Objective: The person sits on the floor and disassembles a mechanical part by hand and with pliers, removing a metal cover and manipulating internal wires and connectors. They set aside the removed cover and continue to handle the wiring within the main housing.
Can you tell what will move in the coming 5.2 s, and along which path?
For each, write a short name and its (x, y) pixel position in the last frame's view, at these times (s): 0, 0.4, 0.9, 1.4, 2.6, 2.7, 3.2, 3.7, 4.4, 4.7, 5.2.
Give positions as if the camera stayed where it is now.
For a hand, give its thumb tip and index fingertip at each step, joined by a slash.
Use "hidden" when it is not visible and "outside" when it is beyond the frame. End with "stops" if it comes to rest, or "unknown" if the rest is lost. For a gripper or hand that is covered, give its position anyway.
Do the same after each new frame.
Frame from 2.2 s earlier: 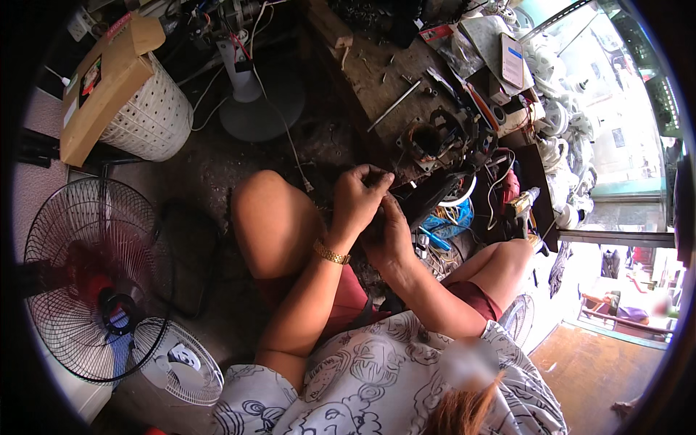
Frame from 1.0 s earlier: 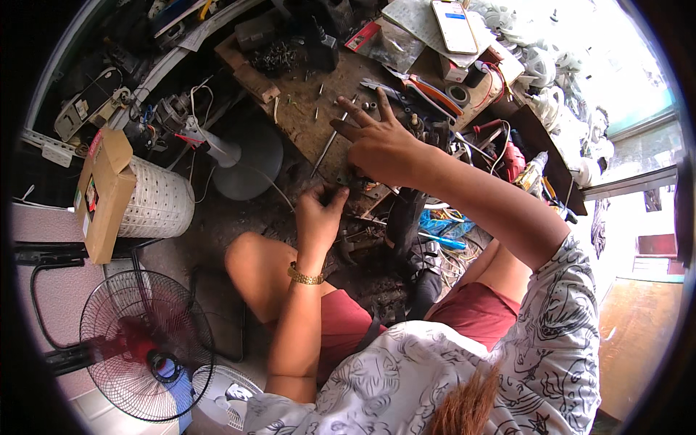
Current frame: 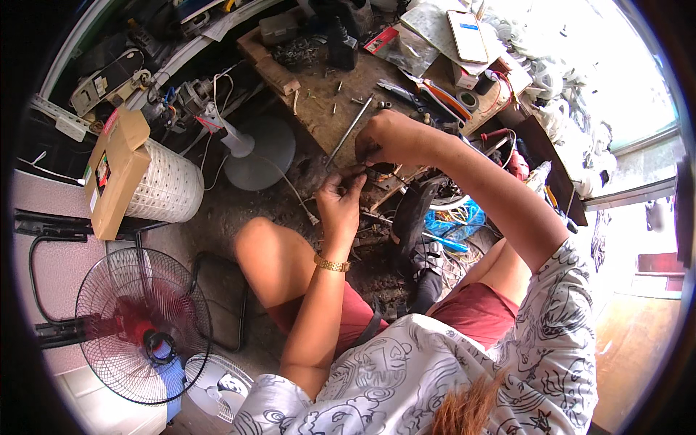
left hand: (365, 177)/(362, 170) (361, 176)/(350, 170) (362, 178)/(342, 169) (361, 180)/(338, 172) (362, 179)/(340, 170) (355, 177)/(338, 170) (350, 179)/(329, 164) (350, 170)/(336, 156) (362, 174)/(360, 160) (363, 173)/(361, 162) (355, 172)/(359, 159)
right hand: (370, 160)/(365, 150) (374, 167)/(361, 161) (376, 170)/(364, 167) (379, 170)/(371, 163) (372, 174)/(364, 162) (370, 174)/(362, 161) (369, 176)/(361, 164) (370, 171)/(365, 159) (377, 159)/(380, 156) (379, 153)/(383, 149) (373, 178)/(375, 174)

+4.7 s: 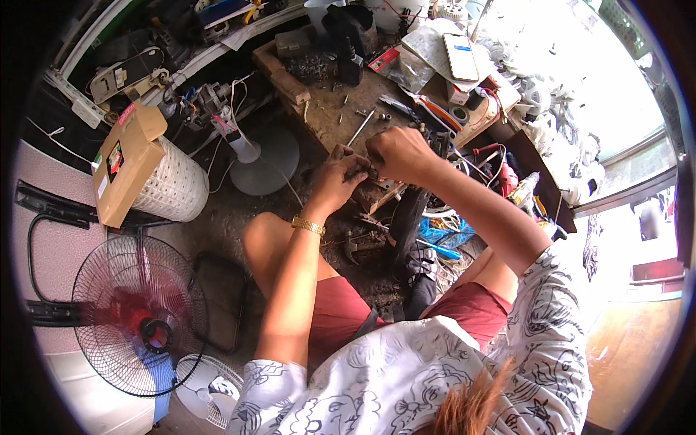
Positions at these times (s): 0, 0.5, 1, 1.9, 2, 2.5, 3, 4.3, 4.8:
left hand: (363, 176)/(362, 166) (356, 176)/(360, 164) (366, 178)/(365, 164) (376, 183)/(373, 167) (381, 182)/(377, 165) (383, 181)/(377, 168) (325, 184)/(309, 161) (327, 184)/(313, 163) (322, 158)/(316, 146)
right hand: (379, 157)/(383, 154) (373, 180)/(375, 177) (379, 165)/(384, 160) (389, 177)/(390, 157) (402, 182)/(403, 159) (394, 175)/(395, 172) (479, 90)/(477, 78) (470, 76)/(468, 59) (478, 89)/(485, 66)

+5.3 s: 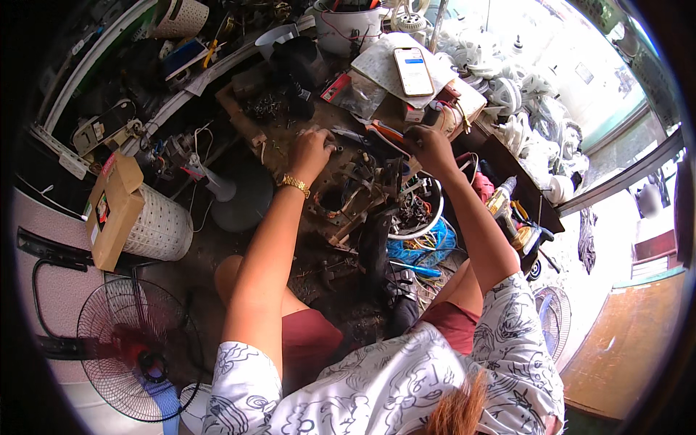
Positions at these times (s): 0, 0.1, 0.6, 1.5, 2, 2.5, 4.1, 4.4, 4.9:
blue-handled scissors: (357, 138) (357, 138) (362, 138) (389, 266) (401, 231) (373, 234) (369, 232) (362, 232) (359, 225)
left hand: (331, 147)/(329, 139) (335, 147)/(335, 138) (341, 139)/(349, 128) (357, 209)/(381, 196) (337, 212)/(351, 195) (337, 198)/(335, 194) (320, 192)/(315, 187) (315, 192)/(311, 187) (314, 201)/(308, 192)
right hand: (407, 141)/(408, 136) (398, 138)/(399, 134) (388, 141)/(384, 135) (387, 274)/(383, 227) (412, 262)/(415, 234) (393, 256)/(394, 231) (395, 247)/(388, 226) (394, 242)/(385, 222) (391, 235)/(384, 221)

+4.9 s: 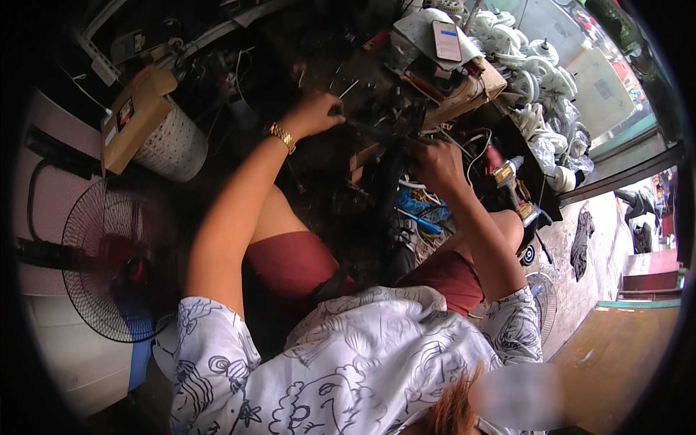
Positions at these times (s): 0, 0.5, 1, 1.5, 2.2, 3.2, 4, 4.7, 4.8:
blue-handled scissors: (386, 138) (435, 85) (412, 93) stops
left hand: (344, 120)/(339, 112) (338, 102)/(338, 95) (384, 64)/(385, 57) (396, 63)/(393, 63) (388, 66)/(387, 65) (328, 155)/(330, 158) (342, 139)/(336, 148) (343, 133)/(338, 137) (344, 132)/(338, 135)
right hand: (411, 160)/(406, 146) (450, 109)/(454, 99) (415, 71)/(410, 68) (414, 67)/(413, 63) (408, 28)/(409, 33) (400, 159)/(397, 157) (367, 114)/(362, 112) (357, 117)/(360, 108) (354, 116)/(359, 107)

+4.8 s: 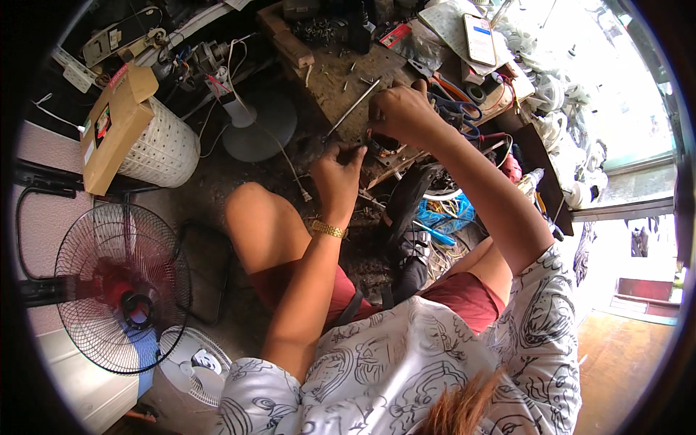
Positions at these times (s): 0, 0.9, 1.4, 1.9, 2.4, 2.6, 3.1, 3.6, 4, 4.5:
left hand: (363, 148)/(355, 150) (367, 144)/(363, 140) (366, 145)/(360, 141) (362, 145)/(359, 142) (351, 145)/(351, 149) (353, 147)/(353, 152) (355, 140)/(359, 147) (349, 134)/(352, 129) (364, 140)/(365, 129) (368, 143)/(369, 133)
right hand: (375, 128)/(381, 116) (372, 134)/(370, 126) (370, 128)/(368, 125) (366, 136)/(363, 127) (368, 140)/(361, 130) (369, 139)/(361, 130) (370, 139)/(359, 129) (369, 141)/(364, 128) (371, 130)/(367, 122) (365, 141)/(365, 133)

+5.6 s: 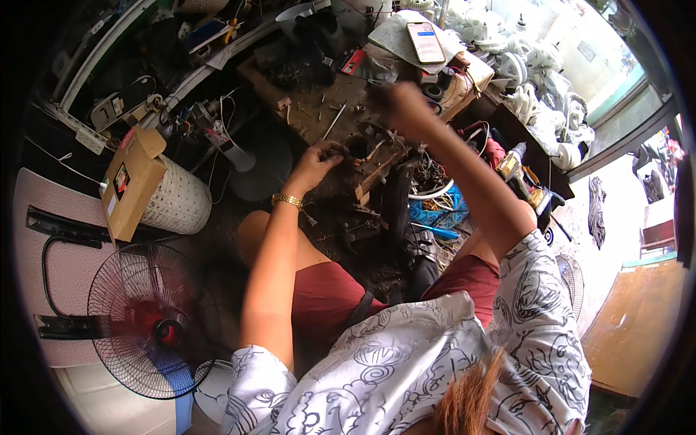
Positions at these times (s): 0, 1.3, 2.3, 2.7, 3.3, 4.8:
blue-handled scissors: hidden (399, 169) (394, 163) (406, 167) (456, 227) (456, 223)
dark metal mechanical housing: (365, 147) (365, 147) (365, 147) (365, 147) (365, 147) (379, 141)
left hand: (354, 153)/(356, 146) (344, 140)/(343, 138) (348, 139)/(347, 137) (324, 130)/(323, 128) (212, 274)/(192, 275) (369, 157)/(352, 119)
right hand: (388, 107)/(390, 101) (425, 197)/(421, 169) (422, 182)/(411, 161) (439, 187)/(432, 166) (459, 215)/(460, 206) (400, 221)/(410, 187)

